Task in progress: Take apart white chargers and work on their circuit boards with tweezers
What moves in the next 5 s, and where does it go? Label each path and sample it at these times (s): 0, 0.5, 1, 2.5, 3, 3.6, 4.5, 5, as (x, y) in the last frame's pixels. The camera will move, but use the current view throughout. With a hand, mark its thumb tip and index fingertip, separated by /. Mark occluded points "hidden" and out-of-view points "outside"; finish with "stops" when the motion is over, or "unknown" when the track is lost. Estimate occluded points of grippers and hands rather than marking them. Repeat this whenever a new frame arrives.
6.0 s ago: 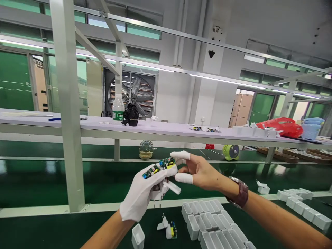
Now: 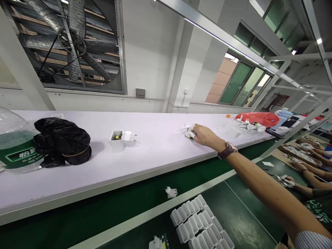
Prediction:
right hand: (191, 134)/(191, 135) (195, 132)/(193, 132) (181, 237)/(179, 239) outside outside outside outside outside

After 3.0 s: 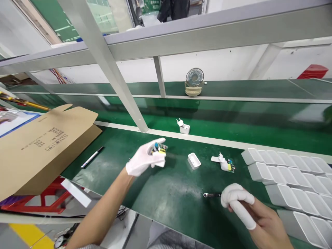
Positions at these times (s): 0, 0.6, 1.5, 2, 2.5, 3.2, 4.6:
charger circuit board with white plug: (160, 151) (223, 188) (213, 190) (210, 187) (212, 188) (212, 188) (209, 187)
black tweezers: (213, 195) (240, 188) (225, 189) (221, 184) stops
left hand: (166, 157)/(164, 141) (236, 199)/(225, 180) (224, 200)/(217, 183) (217, 197)/(212, 180) (221, 196)/(216, 181) (221, 196)/(218, 182) (219, 197)/(217, 185)
right hand: (232, 205)/(229, 206) (248, 194)/(243, 201) (234, 193)/(229, 194) (228, 186)/(227, 196) (228, 199)/(220, 189) (228, 195)/(219, 189) (225, 207)/(215, 188)

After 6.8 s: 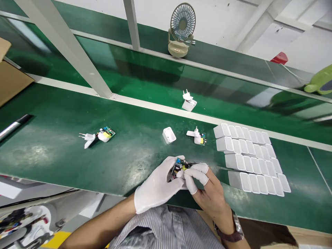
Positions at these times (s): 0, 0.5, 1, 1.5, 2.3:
right hand: (190, 177)/(186, 174) (189, 179)/(184, 173) (192, 180)/(186, 171) (191, 188)/(182, 174) (198, 189)/(194, 178)

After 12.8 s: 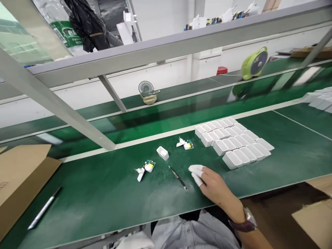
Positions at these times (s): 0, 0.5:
right hand: (198, 177)/(188, 170) (211, 184)/(203, 175)

